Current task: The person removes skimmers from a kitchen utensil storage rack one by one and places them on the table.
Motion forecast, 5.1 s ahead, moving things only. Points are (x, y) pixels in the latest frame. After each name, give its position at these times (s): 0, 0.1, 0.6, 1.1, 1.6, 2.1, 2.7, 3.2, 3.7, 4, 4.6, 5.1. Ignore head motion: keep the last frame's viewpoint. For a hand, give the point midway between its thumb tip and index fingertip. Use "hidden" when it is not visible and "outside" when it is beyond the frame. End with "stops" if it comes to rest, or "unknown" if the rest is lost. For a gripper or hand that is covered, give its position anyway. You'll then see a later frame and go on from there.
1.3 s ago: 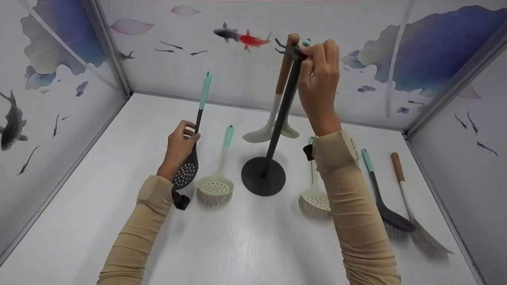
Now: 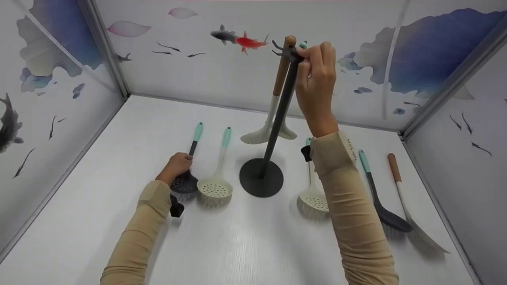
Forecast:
white skimmer with wooden handle: (275, 100) (275, 100) (275, 100) (275, 100) (271, 105) (249, 106) (252, 113) (244, 114) (203, 121) (171, 115) (143, 130) (159, 149)
left hand: (195, 160) (195, 161) (214, 141) (267, 113) (273, 120) (249, 118) (252, 128) (244, 128) (214, 125) (182, 118) (151, 135) (167, 152)
right hand: (306, 58) (305, 58) (306, 56) (308, 56) (317, 57) (309, 57) (297, 60) (303, 54) (312, 52) stops

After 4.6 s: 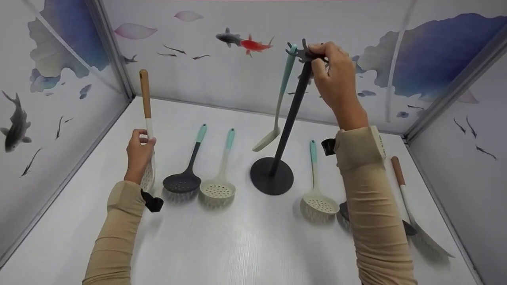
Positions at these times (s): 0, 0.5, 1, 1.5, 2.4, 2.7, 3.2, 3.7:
white skimmer with wooden handle: (149, 131) (164, 149) (163, 160) stops
cream skimmer with teal handle: (279, 102) (279, 102) (279, 102) (279, 102) (279, 106) (278, 108) (266, 104) (217, 102)
left hand: (156, 136) (171, 153) (174, 160) (202, 146) (281, 123) (279, 128) (268, 124) (223, 116)

